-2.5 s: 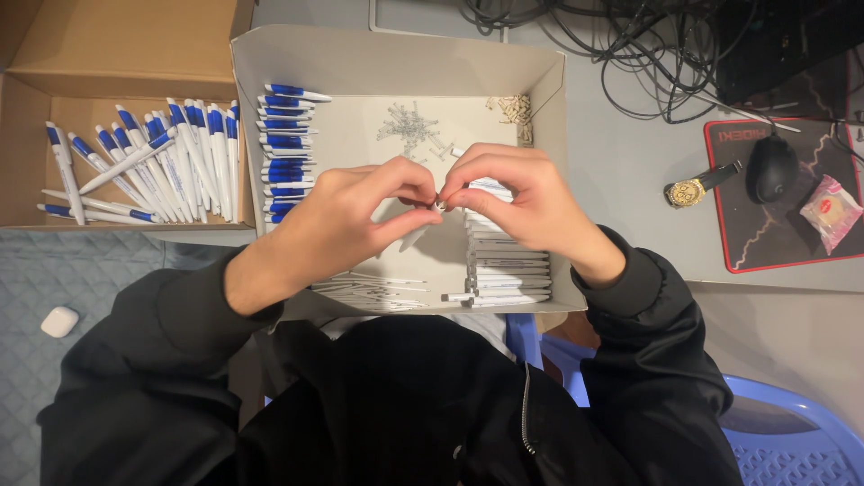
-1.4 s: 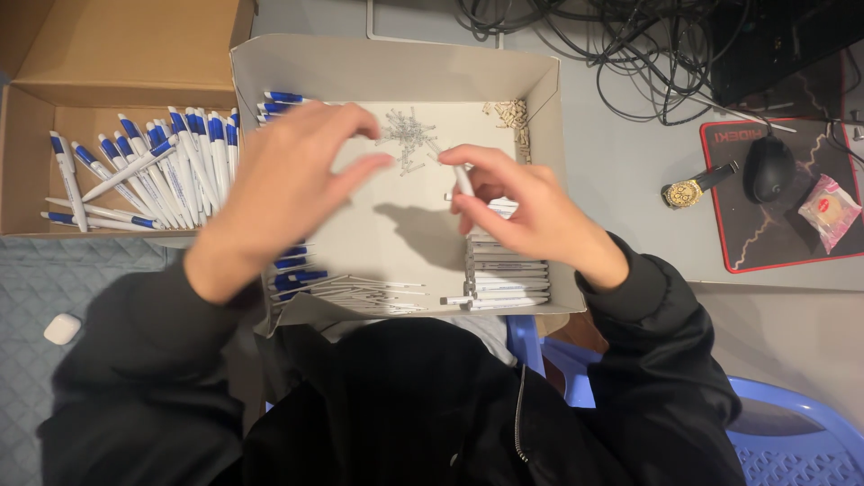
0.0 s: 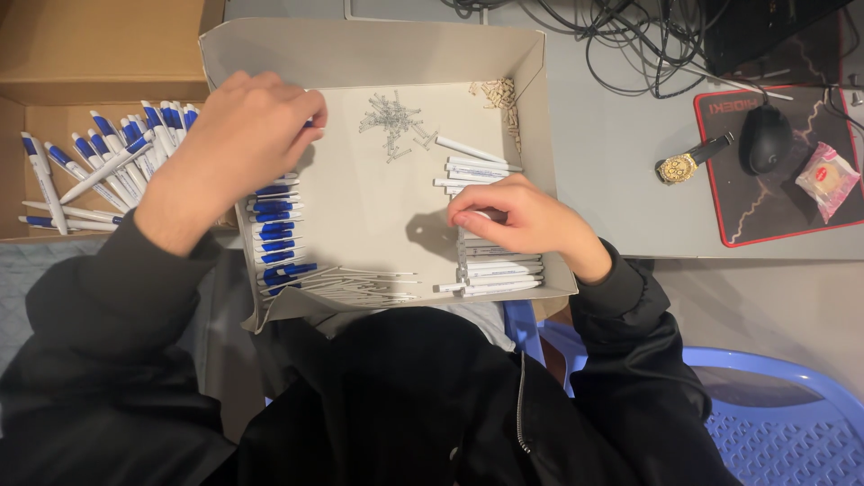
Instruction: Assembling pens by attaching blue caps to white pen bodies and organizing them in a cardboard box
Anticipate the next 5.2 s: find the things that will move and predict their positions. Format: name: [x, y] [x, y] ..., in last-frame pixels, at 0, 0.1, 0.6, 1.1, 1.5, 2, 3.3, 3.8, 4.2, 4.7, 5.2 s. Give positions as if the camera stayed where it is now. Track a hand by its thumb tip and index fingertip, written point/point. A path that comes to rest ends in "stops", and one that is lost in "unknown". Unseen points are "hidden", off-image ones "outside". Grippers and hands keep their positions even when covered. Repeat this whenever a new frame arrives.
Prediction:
white pen barrel: [483, 215] [482, 216] [470, 206] [472, 203] [474, 210] [472, 216] [432, 206] [444, 206] [439, 209] stops
blue pen cap: [309, 124] [319, 132] [373, 176] [394, 190] [406, 205] [421, 215] [355, 204] [377, 212] [378, 215] [383, 213] hidden
left hand: [316, 128]/[307, 130] [338, 138]/[330, 133] [373, 201]/[417, 170] [397, 198]/[411, 184] [408, 210]/[420, 198] [421, 221]/[430, 213] [371, 216]/[382, 205] [398, 224]/[410, 198] [395, 224]/[405, 207] [395, 219]/[400, 212] [394, 214]/[390, 224]
right hand: [459, 218]/[450, 224] [460, 218]/[449, 224] [454, 215]/[436, 206] [461, 204]/[429, 180] [458, 211]/[432, 183] [453, 216]/[424, 186] [470, 214]/[454, 197] [474, 204]/[457, 204] [473, 204]/[462, 216] [472, 207]/[460, 214] [468, 211]/[460, 222]

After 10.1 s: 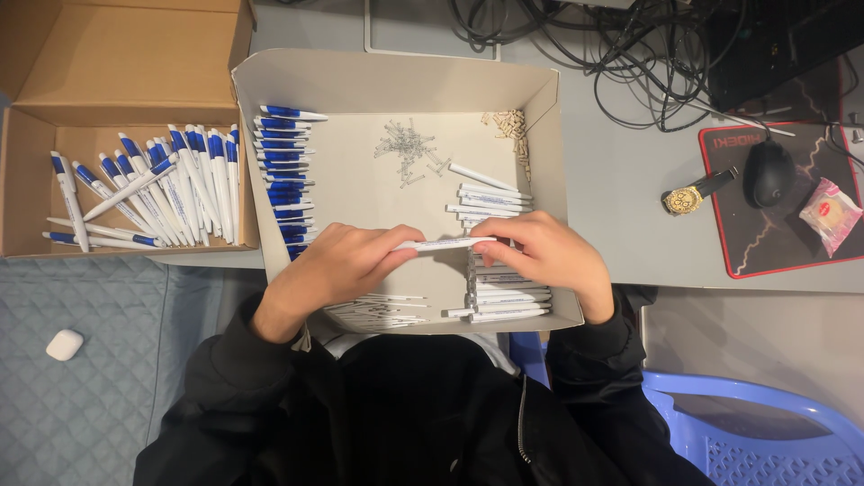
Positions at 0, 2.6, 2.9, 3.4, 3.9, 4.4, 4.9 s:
white pen barrel: [454, 243] hidden hidden [217, 191] stops
blue pen cap: [401, 247] hidden [223, 140] stops
left hand: [412, 254]/[415, 247] [199, 145]/[158, 155] [316, 204]/[310, 200] [352, 298]/[348, 296] [342, 286]/[345, 270] [355, 285]/[348, 282] [356, 281]/[350, 281]
right hand: [481, 244]/[469, 249] [547, 364]/[558, 363] [488, 218]/[479, 212] [495, 257]/[494, 243] [494, 233]/[502, 221] [490, 243]/[496, 235] [486, 242]/[490, 234]

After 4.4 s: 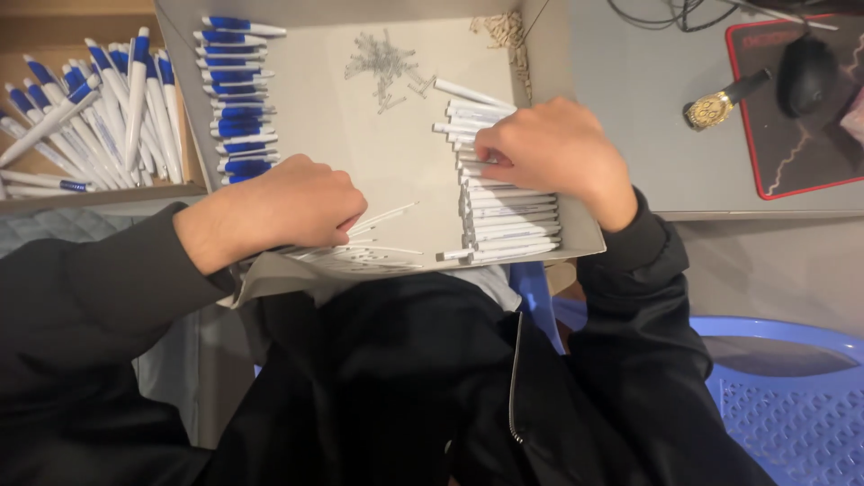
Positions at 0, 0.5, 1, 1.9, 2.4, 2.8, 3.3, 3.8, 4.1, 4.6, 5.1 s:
thin white ink refill: hidden [386, 225] [421, 137] [468, 148] [467, 149] [469, 149] [513, 140] [475, 143] [475, 142] [478, 144] [478, 127]
small metal spring: hidden hidden hidden hidden hidden hidden [411, 66] [470, 103] [467, 110] [465, 121] [458, 115]
left hand: [337, 234]/[329, 231] [338, 229]/[331, 230] [377, 147]/[370, 156] [359, 102]/[364, 100] [368, 92]/[367, 95] [360, 80]/[361, 68] [395, 76]/[398, 74] [465, 93]/[467, 108] [462, 97]/[463, 113] [468, 119]/[466, 131] [452, 141]/[453, 112]
right hand: [488, 174]/[495, 165] [484, 172]/[488, 163] [459, 166]/[469, 147] [467, 143]/[528, 172] [467, 145]/[505, 179] [468, 144]/[516, 178] [491, 154]/[496, 169] [486, 154]/[505, 181] [487, 155]/[506, 181] [488, 155]/[501, 182] [492, 139]/[485, 160]

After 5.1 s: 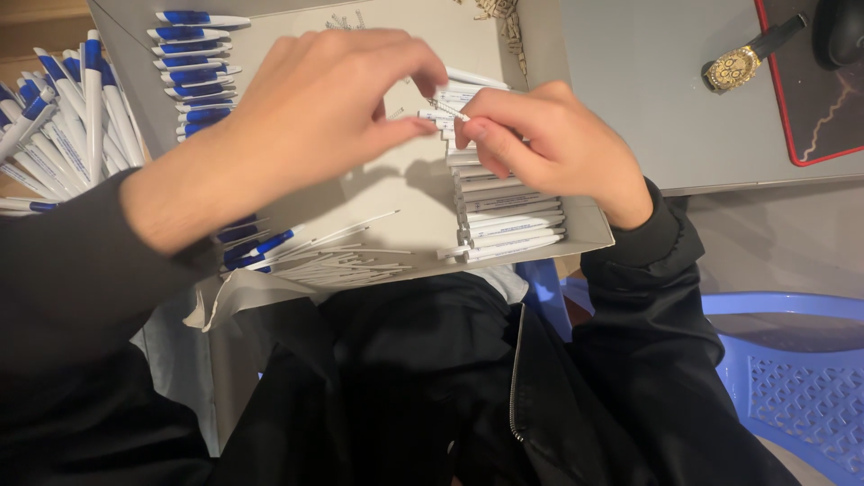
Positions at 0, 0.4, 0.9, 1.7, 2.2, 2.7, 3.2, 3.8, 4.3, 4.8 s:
thin white ink refill: [459, 115] [461, 106] [461, 108] [452, 123] [437, 139] [450, 152] hidden hidden hidden hidden
small metal spring: [435, 103] [441, 93] [437, 98] [411, 123] hidden hidden hidden hidden hidden hidden
white pen barrel: [475, 78] [475, 78] [460, 76] [340, 133] [340, 161] [379, 169] [373, 167] [346, 166] [317, 197] [309, 199]
left hand: [431, 132]/[429, 99] [403, 98]/[405, 90] [415, 63]/[412, 61] [389, 143]/[388, 118] [399, 167]/[396, 144] [412, 176]/[408, 162] [402, 172]/[398, 156] [388, 169]/[385, 150] [387, 169]/[376, 168] [386, 172]/[375, 170]
right hand: [475, 127]/[471, 151] [473, 119]/[467, 139] [472, 120]/[468, 123] [465, 125]/[450, 125] [454, 140]/[441, 138] [452, 161]/[431, 143] [455, 163]/[429, 94] [486, 73]/[463, 78] outside/[511, 10] [515, 9]/[513, 23]

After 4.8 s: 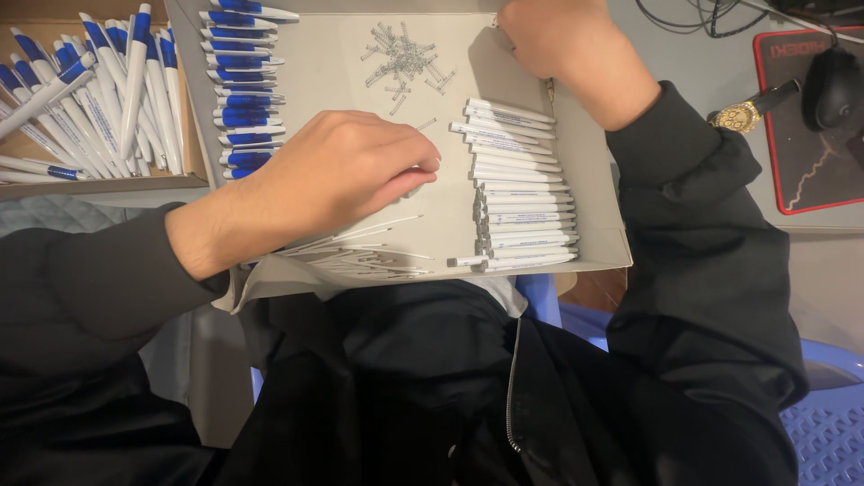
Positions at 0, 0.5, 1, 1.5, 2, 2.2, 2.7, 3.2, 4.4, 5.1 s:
white pen barrel: [415, 186] [415, 184] [415, 182] [417, 185] [422, 185] [423, 187] [426, 196] [425, 194] [433, 159] [429, 169]
small beige plastic pen insert: hidden hidden [432, 158] [427, 168] [431, 173] [434, 177] [441, 188] [436, 185] [403, 160] hidden
blue pen cap: hidden hidden hidden hidden hidden hidden hidden [343, 189] [362, 168] [375, 177]
left hand: [429, 175]/[420, 172] [424, 181]/[419, 177] [420, 177]/[414, 151] [423, 180]/[411, 154] [420, 185]/[409, 153] [373, 194]/[355, 167] [293, 221]/[289, 223] [335, 194]/[333, 184] [372, 178]/[374, 164] [383, 185]/[385, 171]
right hand: [544, 39]/[541, 51] [518, 28]/[518, 30] [446, 153]/[442, 160] [437, 164]/[429, 168] [441, 170]/[440, 177] [444, 172]/[445, 180] [445, 187]/[442, 191] [443, 193]/[421, 193] [436, 165]/[424, 166] [432, 176]/[407, 172]

